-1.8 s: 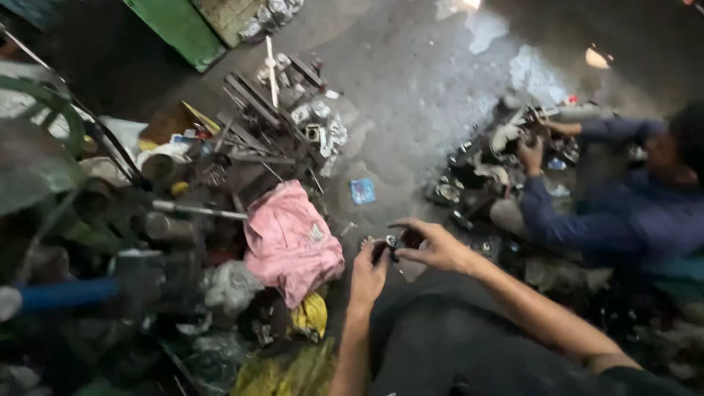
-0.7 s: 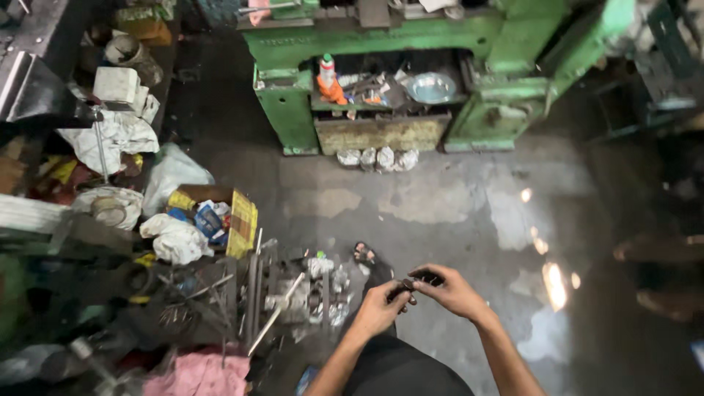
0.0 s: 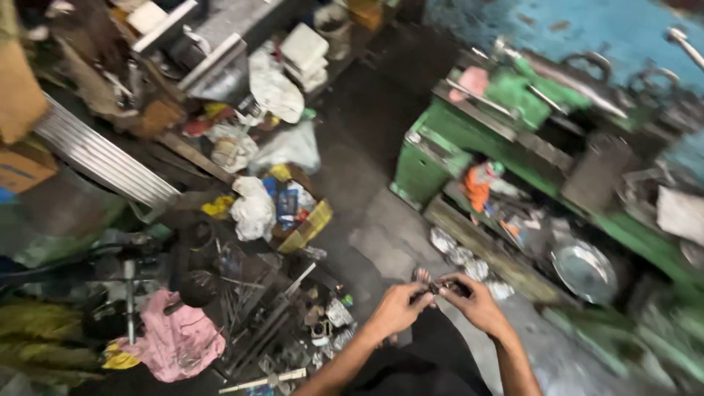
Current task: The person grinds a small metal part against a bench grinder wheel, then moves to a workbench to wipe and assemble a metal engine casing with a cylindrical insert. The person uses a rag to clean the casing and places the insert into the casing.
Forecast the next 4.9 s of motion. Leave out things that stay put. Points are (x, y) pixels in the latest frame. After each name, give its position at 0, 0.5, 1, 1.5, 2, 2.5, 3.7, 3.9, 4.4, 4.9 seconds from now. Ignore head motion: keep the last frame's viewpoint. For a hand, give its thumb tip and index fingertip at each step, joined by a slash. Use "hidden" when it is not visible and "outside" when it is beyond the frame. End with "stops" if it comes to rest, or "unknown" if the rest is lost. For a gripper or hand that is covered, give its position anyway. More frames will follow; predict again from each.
steel engine valve: (438, 286) (406, 150) (352, 47) outside outside outside outside outside outside outside
steel engine valve: (425, 290) (397, 156) (331, 57) outside outside hidden hidden outside stops
left hand: (429, 298)/(428, 297) (400, 161)/(402, 161) (334, 59)/(334, 56) outside outside outside outside outside outside outside
right hand: (440, 291)/(438, 281) (405, 151)/(402, 148) (353, 37)/(350, 34) outside outside outside outside outside outside outside

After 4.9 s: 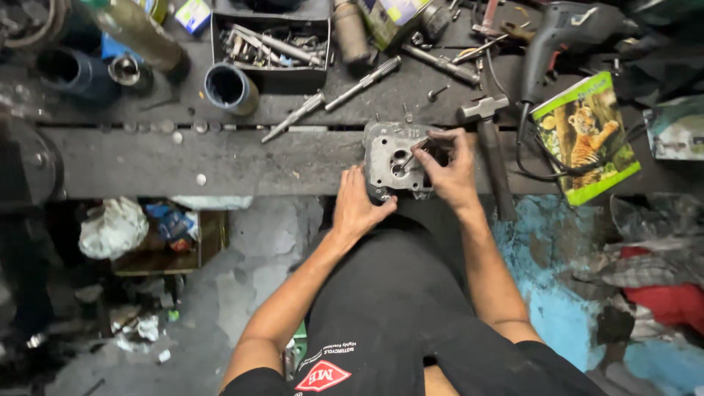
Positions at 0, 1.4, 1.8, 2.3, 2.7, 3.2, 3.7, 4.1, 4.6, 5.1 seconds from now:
grey metal engine casing (cylinder head): (398, 161) (388, 184) (388, 181) (389, 182) (386, 181) (388, 179) (389, 183) (388, 179) (379, 176) (395, 169)
steel engine valve: (409, 158) (388, 194) (387, 196) (390, 196) (388, 196) (388, 194) (391, 196) (388, 195) hidden hidden
left hand: (393, 201)/(363, 163) (379, 209)/(373, 194) (380, 211)/(372, 197) (380, 211)/(375, 196) (381, 211)/(369, 199) (383, 208)/(375, 194) (384, 209)/(374, 194) (381, 207)/(371, 194) (379, 201)/(371, 189) (385, 222)/(345, 189)
right hand: (417, 153)/(432, 138) (393, 212)/(388, 195) (393, 214)/(389, 198) (394, 213)/(390, 198) (394, 210)/(389, 198) (391, 207)/(388, 197) (391, 204)/(393, 187) (387, 205)/(384, 185) (381, 201)/(369, 182) (643, 106)/(650, 74)

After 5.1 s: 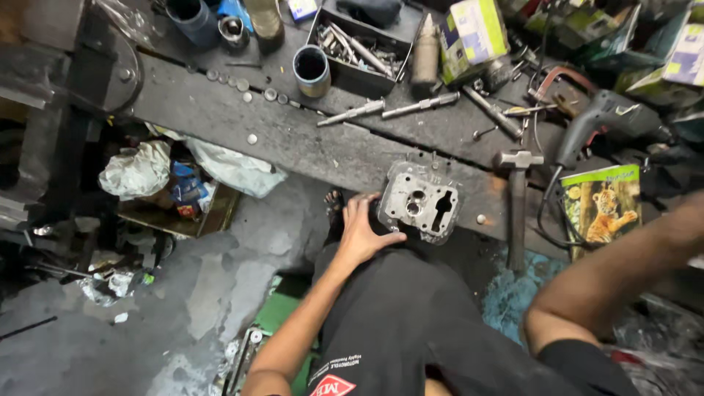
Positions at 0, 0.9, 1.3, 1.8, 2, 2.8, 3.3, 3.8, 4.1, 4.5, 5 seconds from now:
blue-grey denim rag: hidden outside (423, 108) (348, 211) (346, 213) (354, 148) (344, 143) (334, 153) (390, 170) (400, 161) (403, 174)
steel engine valve: hidden (449, 210) (532, 212) (373, 193) (383, 201) (411, 225) (360, 196) (313, 178) (368, 176) (416, 173) (412, 176)
left hand: (401, 236)/(374, 196) outside (387, 95)/(393, 94) (368, 197)/(379, 191) (369, 194)/(379, 186) (347, 151)/(356, 131) (345, 202)/(342, 189) (307, 192)/(291, 198) (363, 216)/(350, 212) (416, 216)/(411, 211) (424, 229)/(424, 217)
right hand: (683, 154)/(693, 130) (449, 207)/(445, 205) (515, 246)/(509, 240) (404, 225)/(389, 218) (397, 221)/(382, 214) (431, 245)/(428, 248) (384, 199)/(378, 183) (371, 141)/(372, 140) (395, 189)/(392, 176) (417, 202)/(420, 185) (429, 199)/(429, 185)

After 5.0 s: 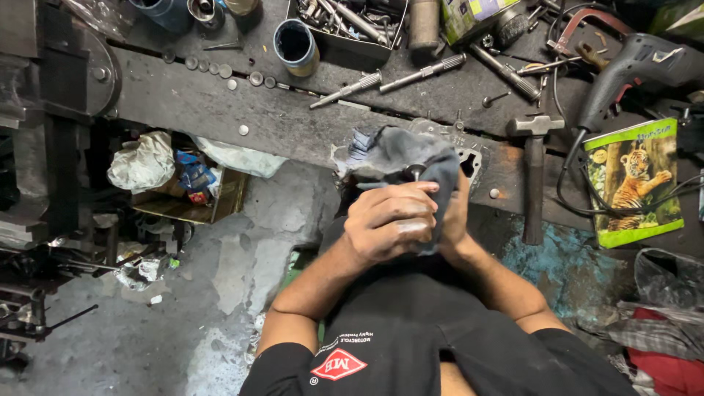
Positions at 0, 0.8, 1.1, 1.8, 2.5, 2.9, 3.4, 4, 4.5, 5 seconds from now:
grey metal engine casing (cylinder head): (464, 163) (464, 163) (464, 163) (464, 163) (464, 163) (464, 163) (464, 163) (440, 157) (434, 156) (436, 163)
blue-grey denim rag: (409, 160) (472, 185) (542, 171) (424, 222) (431, 225) (424, 230) (575, 237) (465, 183) (459, 171) (485, 171)
left hand: (432, 232)/(432, 221) (407, 227)/(403, 222) (417, 246)/(425, 235) (388, 237)/(407, 222) (409, 238)/(426, 216) (394, 249)/(402, 227) (314, 176)/(314, 161) (403, 201)/(394, 161) (397, 196)/(395, 160) (405, 197)/(394, 160)
right hand: (439, 182)/(438, 166) (489, 163)/(483, 150) (558, 158)/(562, 143) (411, 228)/(400, 221) (418, 230)/(408, 222) (421, 250)/(414, 238) (583, 221)/(572, 220) (435, 203)/(420, 171) (418, 208)/(403, 185) (472, 208)/(454, 190)

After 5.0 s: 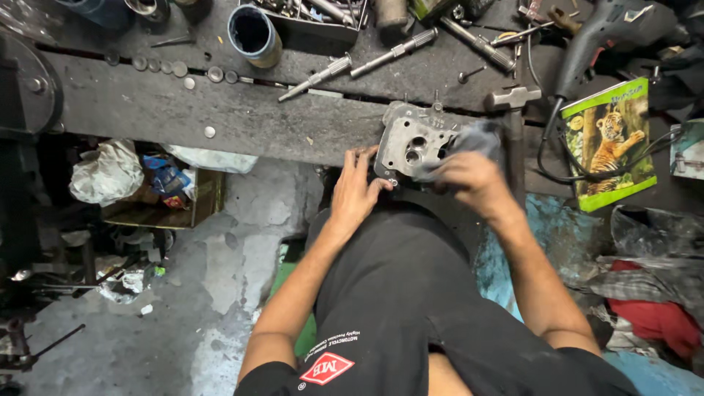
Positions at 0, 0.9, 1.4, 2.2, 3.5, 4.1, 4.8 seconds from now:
grey metal engine casing (cylinder head): (418, 146) (425, 146) (425, 145) (424, 143) (429, 137) stops
blue-grey denim rag: (468, 148) (439, 187) (424, 163) (431, 180) (569, 85) stops
steel engine valve: hidden hidden hidden hidden hidden (455, 141) (469, 137)
left hand: (389, 182)/(374, 145) (392, 185)/(376, 149) (393, 191)/(380, 153) (398, 198)/(386, 161) (350, 150)/(373, 110) (454, 148)/(469, 107) (472, 148)/(471, 131)
right hand: (457, 187)/(438, 171) (438, 202)/(411, 153) (429, 200)/(398, 151) (447, 196)/(436, 154) (518, 177)/(538, 166) (483, 178)/(492, 161) (468, 144)/(468, 141)

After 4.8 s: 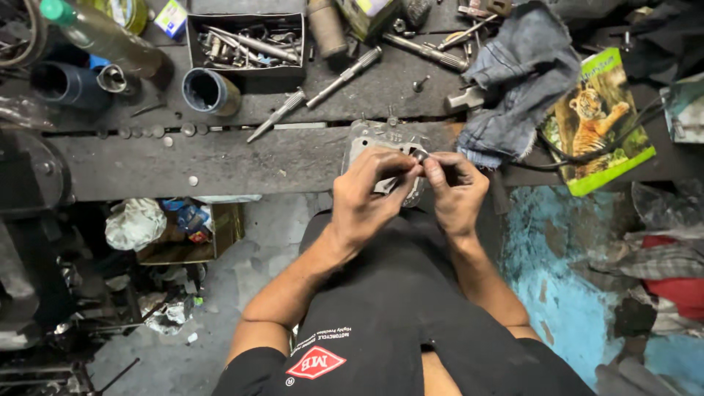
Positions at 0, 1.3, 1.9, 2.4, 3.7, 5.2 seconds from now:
steel engine valve: (419, 157) (185, 101) (320, 203) (332, 198) hidden (362, 163)
open blue plastic jar: (210, 92) (210, 92) (310, 139) (316, 143) (209, 103) (209, 103)
left hand: (415, 172)/(407, 158) (246, 89)/(177, 81) (328, 168)/(311, 181) (333, 168)/(324, 180) (271, 131)/(275, 137) (360, 169)/(346, 173)
right hand: (427, 161)/(428, 156) (338, 198)/(327, 191) (343, 204)/(331, 172) (350, 203)/(341, 170) (454, 156)/(395, 147) (377, 198)/(382, 153)

